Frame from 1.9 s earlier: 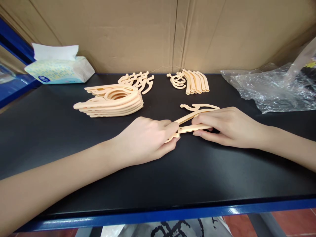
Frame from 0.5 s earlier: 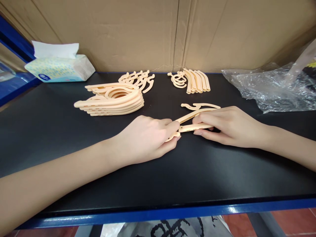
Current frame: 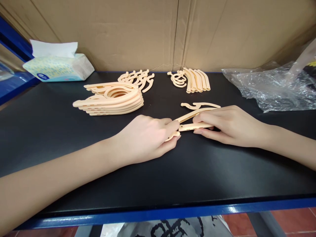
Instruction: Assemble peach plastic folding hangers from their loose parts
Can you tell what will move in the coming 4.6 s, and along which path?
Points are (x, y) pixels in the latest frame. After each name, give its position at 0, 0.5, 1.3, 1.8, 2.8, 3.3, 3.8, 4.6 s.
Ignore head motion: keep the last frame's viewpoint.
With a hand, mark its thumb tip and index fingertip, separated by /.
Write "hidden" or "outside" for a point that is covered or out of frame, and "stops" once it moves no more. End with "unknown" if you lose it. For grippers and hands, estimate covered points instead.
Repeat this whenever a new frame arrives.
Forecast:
peach folding hanger body with hook: (201, 117) (201, 118) (201, 117) (206, 116) (205, 112) (207, 113) (204, 119) (204, 123)
small curved peach hanger end piece: (172, 136) (172, 136) (166, 125) (168, 122) (172, 131) (175, 133) (177, 139) hidden
left hand: (176, 135)/(167, 138) (176, 135)/(166, 138) (177, 122)/(164, 132) (170, 122)/(165, 127) (184, 135)/(166, 135) (181, 138)/(165, 138) (182, 140)/(167, 139) (185, 141)/(166, 139)
right hand: (197, 131)/(198, 129) (197, 131)/(199, 129) (198, 131)/(193, 127) (201, 130)/(199, 127) (199, 129)/(198, 126) (201, 132)/(197, 129) (199, 137)/(191, 131) (200, 141)/(188, 134)

